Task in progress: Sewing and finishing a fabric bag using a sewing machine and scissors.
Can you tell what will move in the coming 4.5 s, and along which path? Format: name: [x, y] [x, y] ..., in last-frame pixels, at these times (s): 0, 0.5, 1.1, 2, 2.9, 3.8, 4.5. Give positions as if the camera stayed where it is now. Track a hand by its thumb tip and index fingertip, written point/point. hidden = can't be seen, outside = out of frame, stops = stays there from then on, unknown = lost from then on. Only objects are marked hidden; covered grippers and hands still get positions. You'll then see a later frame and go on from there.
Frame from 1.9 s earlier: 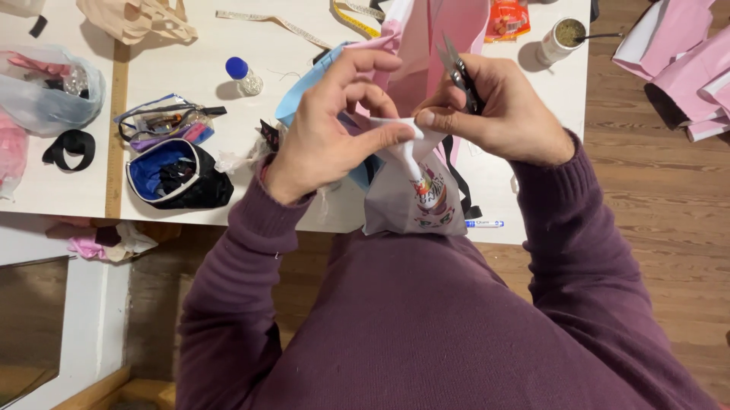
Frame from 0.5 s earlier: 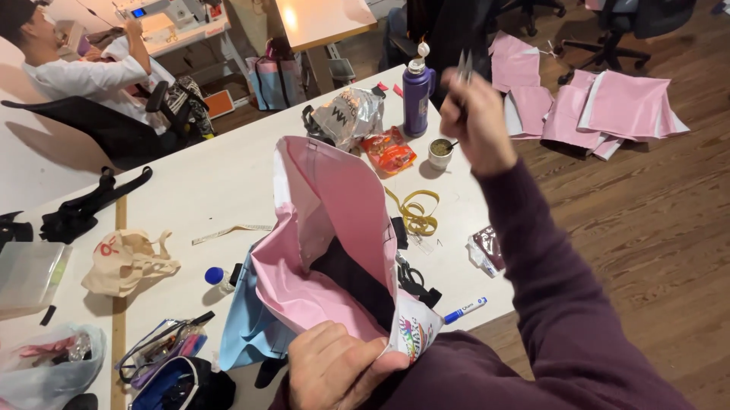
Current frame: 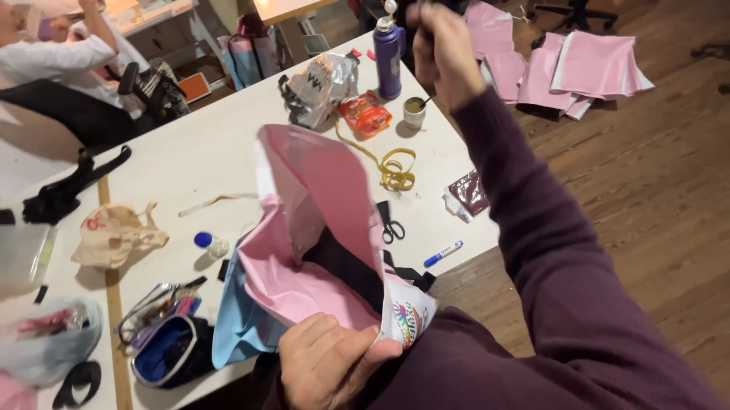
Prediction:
pink, white and blue fabric bag: [322, 251] outside outside outside outside outside outside
small black thread snips: [428, 128] [441, 343] outside outside [513, 324] [475, 366] [586, 361]
left hand: [399, 348]/[372, 334] outside outside [482, 392]/[493, 391] outside outside outside
right hand: [426, 17]/[422, 35] [437, 374]/[436, 353] outside outside [493, 347]/[496, 338] [462, 387]/[477, 388] [565, 389]/[583, 374]

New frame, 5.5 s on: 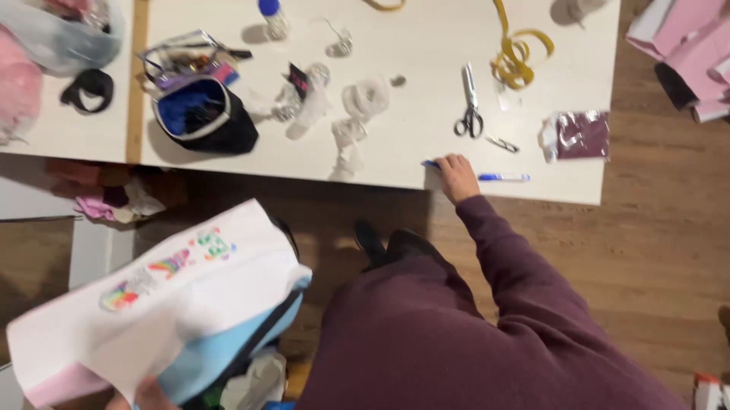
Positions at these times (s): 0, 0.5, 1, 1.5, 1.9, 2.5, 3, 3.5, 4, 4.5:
pink, white and blue fabric bag: hidden hidden [205, 266] [232, 191] [551, 187] outside [577, 297] outside outside outside
large black-handled scissors: [470, 106] [470, 106] [470, 106] [465, 94] [512, 86] outside [703, 299] [630, 360] [516, 367] [500, 343]
small blue lighter: [432, 164] outside hidden hidden hidden hidden hidden hidden hidden hidden
right hand: [442, 174]/[436, 159] outside [408, 121]/[404, 120] [454, 116]/[476, 106] [495, 107]/[497, 105] outside [655, 301]/[658, 313] [602, 352]/[591, 357] [488, 359]/[482, 355] [471, 338]/[473, 340]

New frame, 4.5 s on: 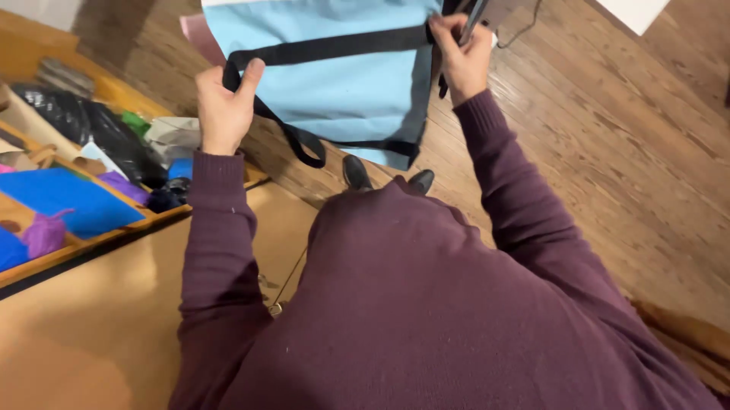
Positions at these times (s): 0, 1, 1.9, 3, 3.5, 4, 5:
pink, white and blue fabric bag: [331, 74] [382, 110] [437, 149] [584, 92] outside outside outside
large black-handled scissors: [465, 34] [477, 152] [530, 166] [563, 206] [672, 76] outside outside
left hand: [261, 63]/[244, 78] [379, 113]/[364, 122] [355, 192]/[353, 191] [576, 49]/[562, 34] outside outside outside
right hand: [437, 16]/[437, 30] [450, 156]/[450, 166] [503, 164]/[500, 164] [534, 191]/[526, 193] [656, 66]/[623, 41] outside outside

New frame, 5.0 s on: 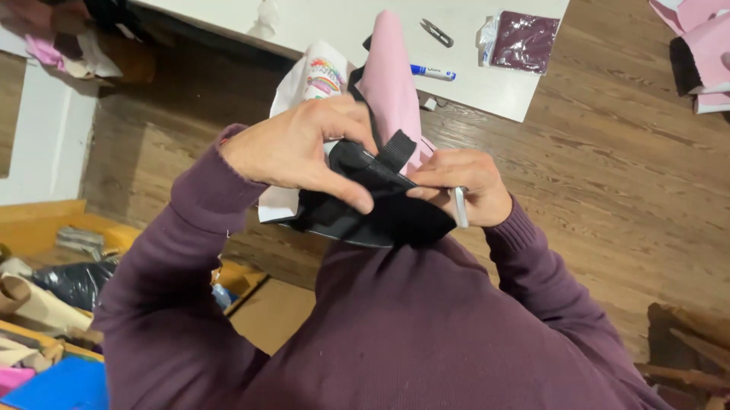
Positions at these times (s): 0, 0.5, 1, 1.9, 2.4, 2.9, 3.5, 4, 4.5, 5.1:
pink, white and blue fabric bag: [365, 159] [385, 145] [381, 59] [395, 121] [407, 132] [399, 137] [395, 136] [394, 136] [387, 117] [352, 46]
large black-handled scissors: [459, 205] [498, 160] [539, 157] [558, 178] [524, 106] [497, 102] [487, 116] [485, 110] [488, 94] outside
short black webbing piece: hidden hidden hidden hidden hidden hidden hidden hidden [452, 57] outside
left hand: [365, 195]/[372, 159] [413, 162]/[408, 133] [394, 108]/[414, 84] [427, 81]/[420, 65] [450, 82]/[440, 83] [441, 97]/[434, 87] [419, 117]/[427, 97] [422, 118]/[420, 104] [417, 98]/[426, 78] [381, 14]/[391, 8]
right hand: [413, 192]/[411, 176] [450, 156]/[450, 145] [549, 142]/[530, 137] [518, 217]/[519, 193] [494, 151]/[542, 98] [468, 139]/[514, 90] [487, 122]/[510, 94] [473, 126]/[502, 91] [475, 109]/[505, 82] [459, 44]/[490, 12]

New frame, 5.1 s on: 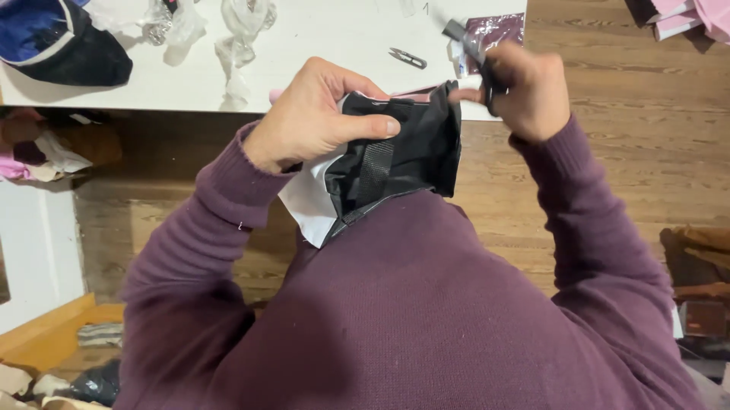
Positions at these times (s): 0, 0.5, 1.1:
pink, white and blue fabric bag: [371, 159] [331, 152] [288, 306]
large black-handled scissors: [477, 55] [465, 76] [400, 11]
short black webbing piece: [454, 30] [430, 56] [430, 56]
left hand: [394, 128]/[398, 112] [251, 254]/[263, 230] outside/[252, 402]
right hand: [457, 102]/[481, 66] [455, 101]/[470, 81] [412, 35]/[414, 21]

